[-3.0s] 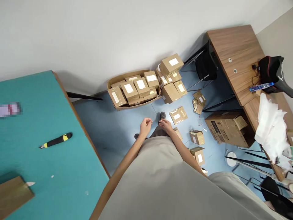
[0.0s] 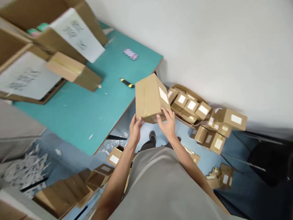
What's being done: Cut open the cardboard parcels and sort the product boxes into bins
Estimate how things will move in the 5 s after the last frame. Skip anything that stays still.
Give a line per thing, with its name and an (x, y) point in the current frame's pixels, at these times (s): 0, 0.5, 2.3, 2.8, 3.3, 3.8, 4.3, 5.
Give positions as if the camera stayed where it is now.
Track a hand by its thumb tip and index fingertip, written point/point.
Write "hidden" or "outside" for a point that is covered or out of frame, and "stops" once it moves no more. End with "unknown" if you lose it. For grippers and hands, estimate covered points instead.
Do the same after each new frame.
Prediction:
large taped cardboard parcel: (152, 98) (93, 114) hidden hidden hidden (95, 122) stops
taped parcel with white label on its seam: (217, 144) (217, 144) (213, 140) (213, 141) (212, 125) (140, 85) (112, 104) (112, 109)
left hand: (141, 117)/(140, 112) (98, 131)/(88, 129) (212, 145)/(211, 144) (216, 143)/(210, 138) (213, 132)/(208, 125) (142, 106)/(131, 101) (128, 119)/(117, 116) (198, 124)/(196, 120)
right hand: (158, 115)/(159, 107) (110, 125)/(108, 118) (216, 147)/(218, 151) (218, 146)/(218, 149) (226, 135)/(220, 135) (155, 99)/(158, 90) (122, 114)/(124, 104) (206, 133)/(205, 133)

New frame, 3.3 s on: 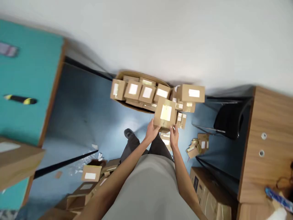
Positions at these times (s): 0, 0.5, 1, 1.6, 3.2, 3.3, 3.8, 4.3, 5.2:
large taped cardboard parcel: hidden (6, 170) (6, 170) (6, 170) (6, 170) (6, 170) (6, 170) (6, 170) outside
taped parcel with white label on its seam: (165, 114) (8, 107) (7, 142) (20, 145) (20, 145) (20, 145) (20, 145) (20, 145) hidden
long cardboard parcel with white labels: (191, 94) (191, 94) (191, 94) (191, 94) (182, 111) (175, 113) outside outside outside
left hand: (159, 126)/(155, 118) outside (13, 166)/outside (142, 122)/(141, 117) unknown
right hand: (171, 126)/(172, 123) outside/(25, 112) outside/(2, 144) (157, 127)/(159, 125) (195, 111)/(197, 110) (188, 113)/(190, 110) (19, 122)/(15, 87) outside outside

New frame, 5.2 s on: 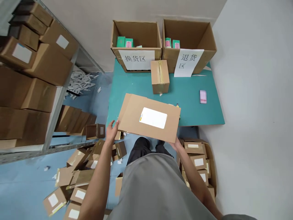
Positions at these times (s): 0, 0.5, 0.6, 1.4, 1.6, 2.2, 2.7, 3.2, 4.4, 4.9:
large taped cardboard parcel: (124, 110) (118, 112) (112, 109) (123, 88) (122, 77) stops
taped parcel with white label on its seam: hidden hidden hidden (143, 91) (141, 75) stops
long cardboard parcel with white labels: (151, 119) (138, 110) (132, 106) (133, 66) (134, 70) (134, 84) (144, 108) (141, 108) (141, 103) (142, 114)
strip of white paper and tape: hidden hidden hidden hidden hidden hidden (152, 89) (153, 94) (155, 99) (153, 118)
left hand: (118, 120)/(117, 120) (112, 122)/(112, 119) (108, 119)/(108, 116) (105, 75)/(110, 79) (103, 71)/(107, 75) (103, 76)/(113, 81) (124, 106)/(126, 110) (126, 114)/(123, 113) (119, 108)/(123, 111) (124, 112)/(127, 116)
right hand: (173, 130)/(165, 127) (155, 118)/(152, 117) (149, 111)/(148, 113) (148, 75)/(146, 76) (156, 69)/(151, 73) (163, 80)/(158, 83) (165, 104)/(163, 107) (160, 112)/(159, 110) (163, 103)/(160, 105) (163, 111)/(161, 115)

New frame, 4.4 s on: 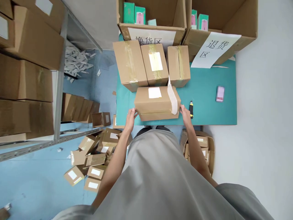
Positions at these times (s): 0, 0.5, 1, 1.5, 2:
long cardboard parcel with white labels: (157, 103) (157, 113) (156, 110) (156, 107) (155, 104)
strip of white paper and tape: (173, 98) (168, 118) (167, 117) (164, 123) (164, 121)
left hand: (133, 107)/(136, 109) (137, 110)/(139, 113) (137, 98)/(138, 103) (137, 116)/(134, 110) (133, 99)/(138, 102)
right hand: (182, 105)/(177, 103) (180, 111)/(175, 114) (180, 100)/(173, 101) (175, 112)/(174, 111) (178, 97)/(173, 100)

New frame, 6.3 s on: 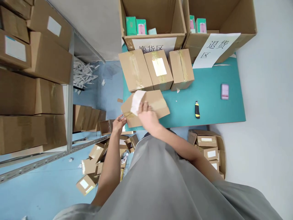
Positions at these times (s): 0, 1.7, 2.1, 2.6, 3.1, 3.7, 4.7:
large taped cardboard parcel: (136, 70) (136, 70) (134, 70) (144, 67) (146, 69) stops
taped parcel with white label on its seam: (159, 70) (159, 70) (157, 68) (167, 68) (169, 70) stops
long cardboard parcel with white labels: (145, 108) (160, 109) (160, 109) (160, 109) (160, 109) (159, 108) (149, 111)
small plain taped parcel: (181, 69) (181, 69) (178, 68) (186, 72) (189, 70) stops
strip of white paper and tape: (137, 102) hidden (177, 107) (177, 107) (177, 107) (185, 109) (174, 110)
left hand: (127, 114)/(126, 113) (137, 105)/(133, 104) (130, 77)/(127, 77) (140, 72)/(137, 74) (151, 84)/(145, 80) (161, 108)/(157, 101) (137, 110)/(133, 104)

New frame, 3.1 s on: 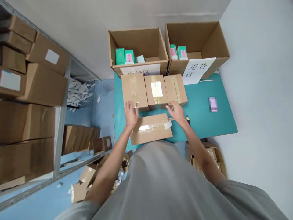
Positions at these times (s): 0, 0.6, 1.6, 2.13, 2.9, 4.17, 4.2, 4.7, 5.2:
long cardboard parcel with white labels: (151, 129) (149, 128) (139, 131) (137, 130) (140, 132) stops
black and yellow utility knife: (188, 120) (188, 120) (188, 120) (188, 120) (188, 120) (188, 120) (188, 120) (189, 122) (181, 117)
strip of white paper and tape: (168, 125) (175, 127) (165, 128) (160, 129) (170, 127) (175, 135) (175, 135) (176, 140) (170, 134)
left hand: (139, 106)/(134, 102) (150, 128)/(147, 120) (125, 133)/(123, 126) (121, 136)/(123, 131) (126, 136)/(124, 131) (171, 135)/(175, 133) (171, 135)/(175, 134) (169, 140)/(172, 139) (171, 141)/(174, 139)
right hand: (168, 107)/(170, 101) (172, 123)/(177, 126) (162, 125)/(162, 125) (159, 127)/(158, 129) (168, 130)/(168, 128) (176, 136)/(176, 125) (179, 133)/(179, 124) (187, 125)/(192, 124) (178, 120)/(178, 117)

